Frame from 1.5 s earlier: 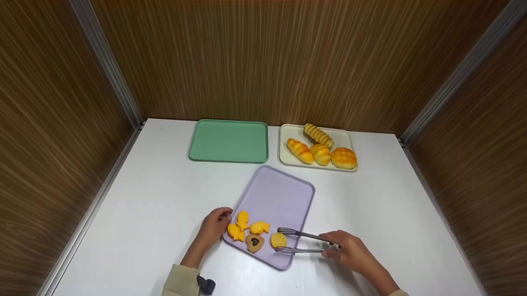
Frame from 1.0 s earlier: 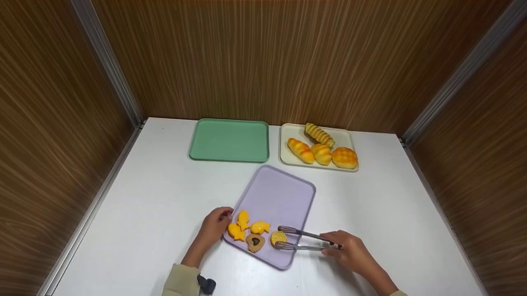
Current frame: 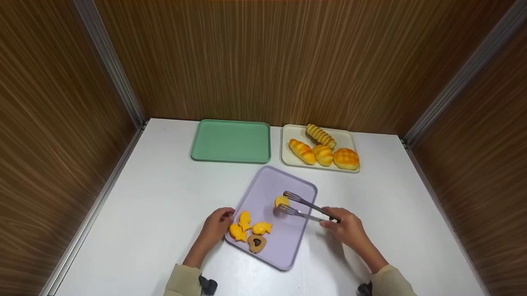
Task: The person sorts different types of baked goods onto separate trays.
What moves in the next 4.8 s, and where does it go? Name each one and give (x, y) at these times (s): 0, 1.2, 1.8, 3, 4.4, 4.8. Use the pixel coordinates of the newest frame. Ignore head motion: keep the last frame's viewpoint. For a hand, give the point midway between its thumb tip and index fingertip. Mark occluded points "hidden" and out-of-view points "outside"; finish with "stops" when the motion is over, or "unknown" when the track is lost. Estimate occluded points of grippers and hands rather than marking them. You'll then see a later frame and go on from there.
metal tongs: (308, 210) (278, 163) (279, 163) (295, 227) (288, 224) (288, 213)
round yellow biscuit: (282, 202) (263, 155) stops
yellow fish-shaped biscuit: (262, 228) (262, 228) (262, 228) (262, 228) (261, 224) (261, 211)
right hand: (325, 214) (290, 170) (291, 170) (313, 226) (305, 224) (305, 215)

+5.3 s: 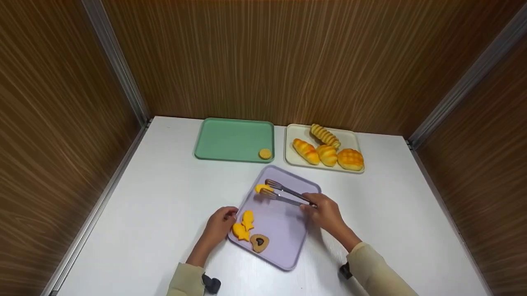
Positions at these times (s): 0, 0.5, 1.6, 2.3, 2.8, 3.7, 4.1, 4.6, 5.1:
metal tongs: (288, 196) (282, 175) (268, 160) (276, 173) (284, 199) (293, 238) (293, 241) stops
yellow fish-shaped biscuit: (263, 189) (261, 166) (251, 153) stops
right hand: (306, 199) (297, 180) (280, 168) (289, 180) (300, 204) (311, 237) (312, 239) (305, 240) (306, 240)

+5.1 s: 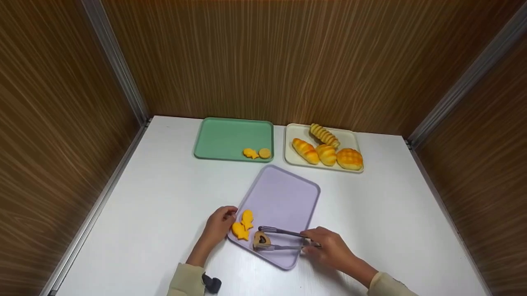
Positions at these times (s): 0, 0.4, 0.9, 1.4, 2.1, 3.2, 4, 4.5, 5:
metal tongs: (288, 240) (288, 233) (288, 233) (291, 234) (292, 226) (277, 181) (277, 158) (279, 149) (280, 148)
brown heart cookie with dark center: (262, 239) (261, 232) (263, 230) (263, 230) (264, 221) (252, 173) (262, 148) (265, 139) (265, 140)
right hand: (305, 239) (306, 234) (305, 233) (307, 235) (310, 230) (291, 188) (289, 165) (290, 158) (291, 158)

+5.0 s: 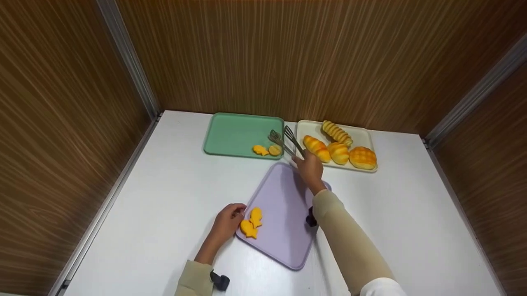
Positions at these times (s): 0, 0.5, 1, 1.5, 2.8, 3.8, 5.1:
metal tongs: (291, 146) (291, 150) (292, 174) (286, 205) (285, 218) (289, 197) (263, 156)
yellow fish-shaped biscuit: (256, 216) (256, 216) (256, 216) (256, 216) (259, 215) (264, 190) (245, 146)
right hand: (301, 156) (304, 160) (307, 180) (303, 208) (303, 219) (306, 201) (275, 161)

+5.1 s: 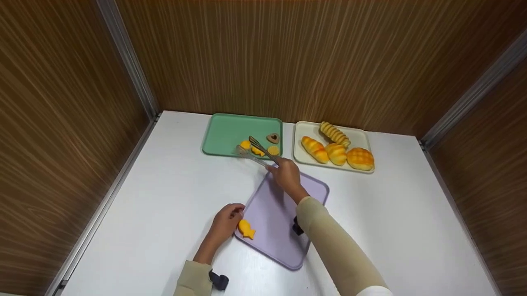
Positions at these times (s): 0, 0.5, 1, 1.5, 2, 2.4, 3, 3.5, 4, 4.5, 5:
metal tongs: (262, 156) (259, 154) (269, 168) (277, 202) (273, 228) (271, 234) (274, 234) (276, 232) (281, 225) stops
yellow fish-shaped biscuit: (246, 229) (246, 229) (246, 229) (246, 229) (246, 229) (246, 229) (249, 226) (251, 224) (257, 214) stops
right hand: (274, 162) (272, 161) (283, 175) (293, 208) (289, 231) (289, 237) (293, 238) (295, 236) (299, 229) stops

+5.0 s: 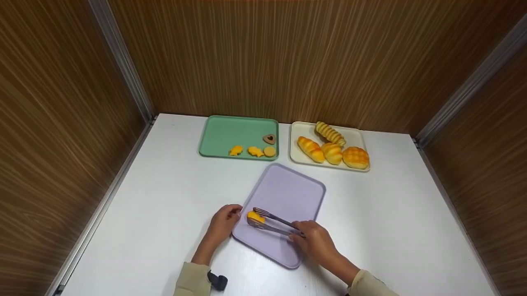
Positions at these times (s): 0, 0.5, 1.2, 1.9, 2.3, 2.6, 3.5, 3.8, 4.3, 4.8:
metal tongs: (278, 224) (278, 224) (277, 222) (280, 209) (280, 193) (281, 182) (285, 190) (286, 187) (283, 165) (278, 148)
yellow fish-shaped biscuit: (256, 218) (257, 216) (256, 215) (259, 200) (261, 184) (258, 181) (261, 188) (261, 184) (261, 160) (257, 142)
right hand: (295, 229) (295, 228) (293, 226) (296, 215) (296, 201) (296, 191) (301, 199) (301, 194) (298, 173) (290, 157)

